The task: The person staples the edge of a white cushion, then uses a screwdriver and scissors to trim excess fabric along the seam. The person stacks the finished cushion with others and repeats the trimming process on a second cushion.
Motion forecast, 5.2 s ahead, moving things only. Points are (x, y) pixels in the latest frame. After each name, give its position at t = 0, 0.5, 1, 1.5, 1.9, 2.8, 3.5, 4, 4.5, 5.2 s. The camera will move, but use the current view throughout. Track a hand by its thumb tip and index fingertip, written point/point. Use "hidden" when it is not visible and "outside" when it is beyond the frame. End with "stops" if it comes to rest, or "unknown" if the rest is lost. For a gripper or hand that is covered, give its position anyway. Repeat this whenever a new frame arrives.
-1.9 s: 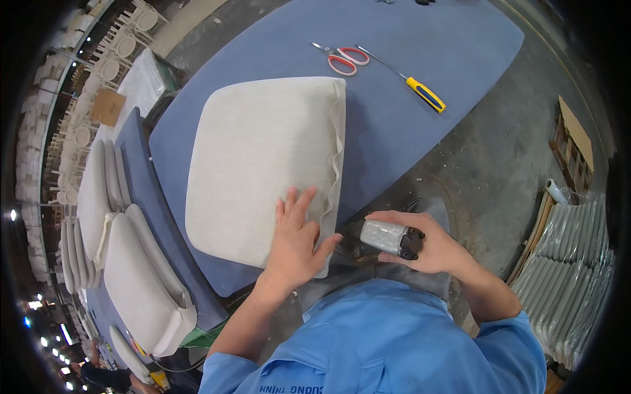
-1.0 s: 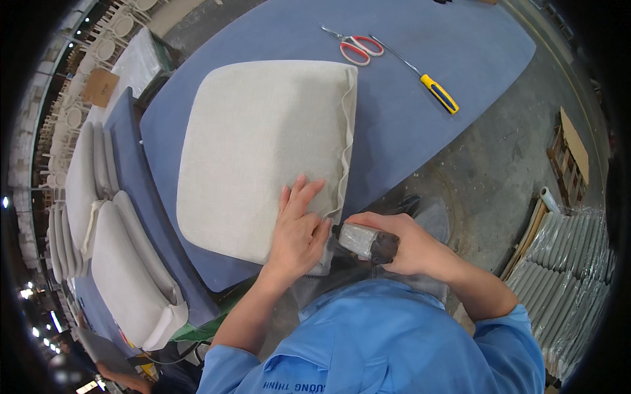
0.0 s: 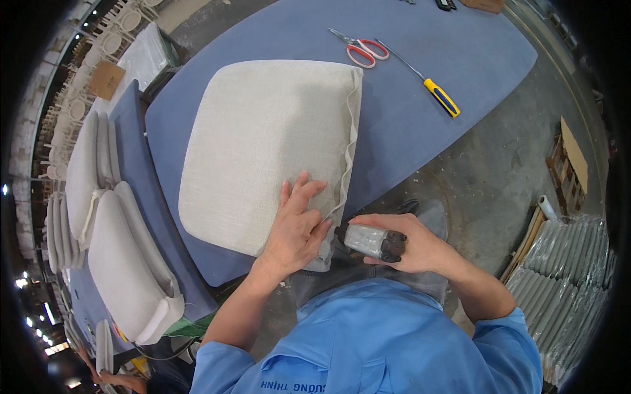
pneumatic staple gun: (373, 242) (368, 241) (388, 243) (405, 233) (390, 238) (377, 235) (387, 243) (377, 242) (392, 246) (378, 246)
left hand: (327, 224)/(314, 232) (329, 224)/(317, 233) (327, 231)/(312, 239) (340, 220)/(323, 226) (336, 226)/(319, 234) stops
right hand: (368, 261)/(355, 222) (365, 257)/(351, 223) (380, 266)/(373, 224) (394, 254)/(388, 212) (383, 258)/(373, 218) (376, 250)/(361, 217) (380, 261)/(370, 222) (377, 255)/(360, 224) (386, 266)/(374, 228) (376, 261)/(361, 226)

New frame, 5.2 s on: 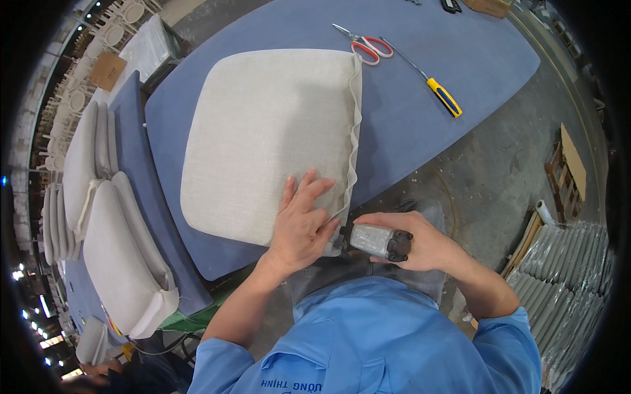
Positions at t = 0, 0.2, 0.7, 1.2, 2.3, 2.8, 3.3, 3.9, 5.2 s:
pneumatic staple gun: (378, 242) (374, 242) (384, 250) (374, 251) (467, 201) (437, 207) (460, 194) (490, 184) (500, 161)
left hand: (334, 223)/(319, 229) (337, 223)/(322, 228) (332, 227)/(316, 232) (332, 224)/(315, 233) (418, 220)/(430, 219) (422, 256)/(425, 223) (410, 276)/(414, 244) (396, 22)/(392, 20) (384, 40)/(379, 25)
right hand: (375, 258)/(361, 222) (375, 256)/(358, 223) (378, 270)/(367, 232) (372, 265)/(358, 230) (509, 179)/(468, 164) (467, 168)/(431, 169) (486, 168)/(457, 170) (507, 168)/(489, 164) (518, 154)/(498, 148)

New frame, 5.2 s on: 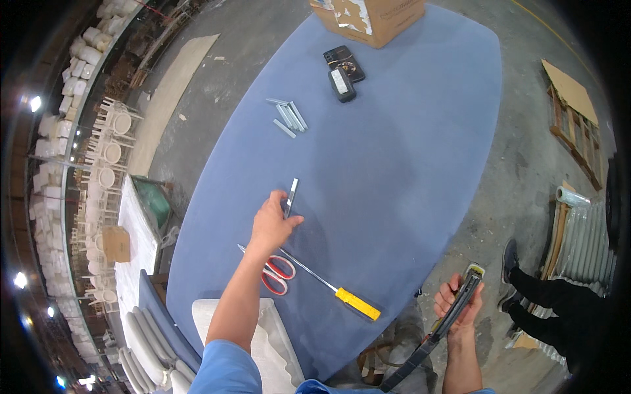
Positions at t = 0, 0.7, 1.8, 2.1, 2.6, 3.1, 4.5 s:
white seat cushion: (262, 347) (262, 347) (262, 347) (262, 347) (257, 346) (261, 346) (223, 380)
pneumatic staple gun: (454, 310) (410, 364) outside outside (412, 318) (386, 224) (369, 282)
strip of metal staples: (291, 198) (402, 379) hidden hidden hidden hidden hidden
left hand: (293, 216)/(281, 193) (383, 387)/(393, 374) outside outside (312, 388)/(304, 379) outside outside
right hand: (485, 281)/(456, 288) (452, 336)/(422, 334) (409, 384)/(383, 377) (414, 389)/(390, 376) (443, 220)/(443, 219) (387, 147)/(409, 130) (165, 338)/(222, 310)

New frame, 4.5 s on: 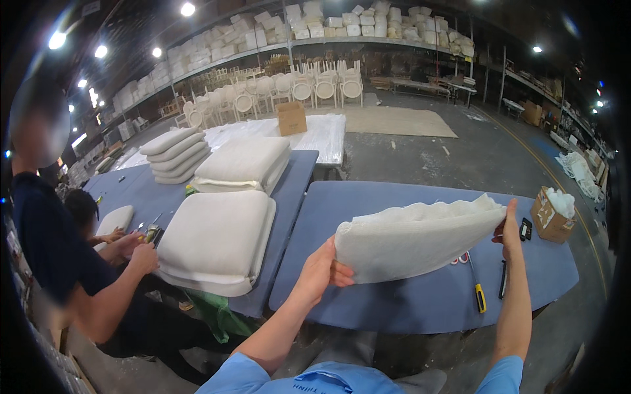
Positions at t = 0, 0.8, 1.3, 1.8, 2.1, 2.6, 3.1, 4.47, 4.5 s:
white seat cushion: (419, 241) (411, 232) (374, 240) (392, 236) (389, 240) (393, 235) (394, 231) (382, 234) (383, 232)
yellow-handled screwdriver: (478, 288) (478, 288) (478, 288) (478, 288) (469, 285) (566, 209) (556, 177) (529, 177) (509, 187)
left hand: (328, 239)/(347, 252) (315, 205)/(331, 209) (262, 230)/(270, 211) (386, 240)/(393, 217) (385, 255)/(389, 230) (389, 245)/(391, 219) (393, 241)/(395, 212) (401, 243)/(400, 213) (401, 243)/(400, 213)
right hand: (513, 196)/(493, 220) (505, 213)/(481, 203) (472, 224)/(452, 216) (451, 260)/(453, 251) (464, 287)/(472, 284) (582, 186)/(567, 206) (570, 152)/(558, 173) (533, 149)/(530, 174) (523, 155)/(521, 180)

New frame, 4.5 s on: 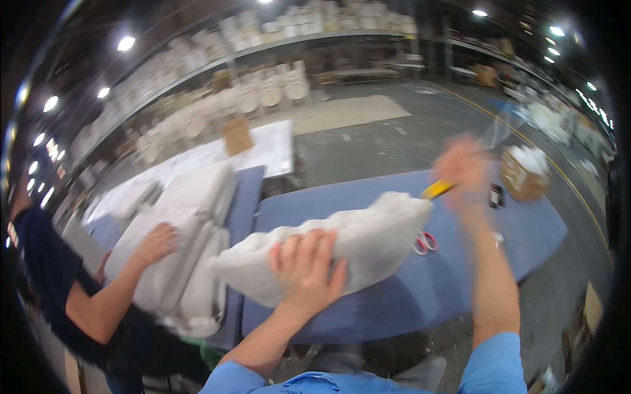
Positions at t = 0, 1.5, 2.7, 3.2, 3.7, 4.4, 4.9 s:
white seat cushion: (323, 251) (347, 265) (332, 248) (345, 247) (338, 250) (315, 259) (322, 267)
yellow-handled screwdriver: (457, 175) (468, 231) (493, 140) (489, 149) (470, 161) (467, 167) (428, 265)
left hand: (342, 262)/(330, 233) (338, 284)/(325, 260) (335, 250)/(321, 233) (330, 240)/(316, 224) (333, 249)/(318, 232) (346, 252)/(335, 234) (229, 274)/(209, 247)
right hand: (472, 130)/(474, 160) (439, 212)/(436, 222) (489, 98)/(482, 125) (463, 116)/(466, 142) (446, 128)/(456, 150) (461, 138)/(462, 154) (445, 232)/(432, 234)

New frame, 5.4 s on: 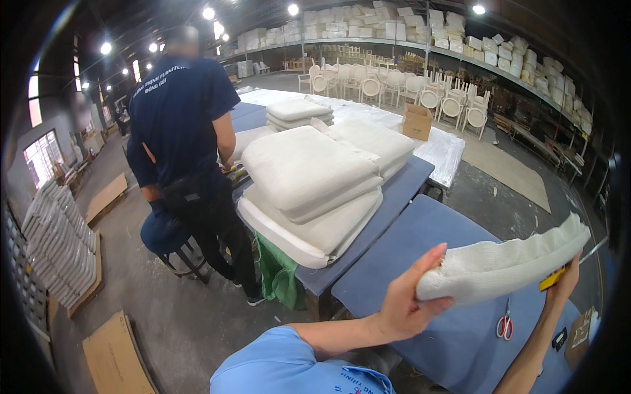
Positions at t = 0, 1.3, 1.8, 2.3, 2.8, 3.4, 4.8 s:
white seat cushion: (505, 264) (498, 281) (498, 282) (499, 281) (496, 278) (509, 282) (517, 305)
yellow-handled screwdriver: (564, 271) (537, 303) (536, 306) (541, 317) (525, 338) (492, 363) hidden
left hand: (449, 303)/(441, 247) (483, 344)/(501, 298) (480, 347)/(502, 303) (482, 350)/(502, 303) (483, 345)/(499, 300) (476, 346)/(491, 299) (485, 354)/(507, 320)
right hand: (577, 244)/(566, 239) (500, 316)/(496, 310) (495, 322)/(492, 316) (493, 329)/(495, 326) (490, 332)/(487, 330) (510, 348)/(496, 358) unknown

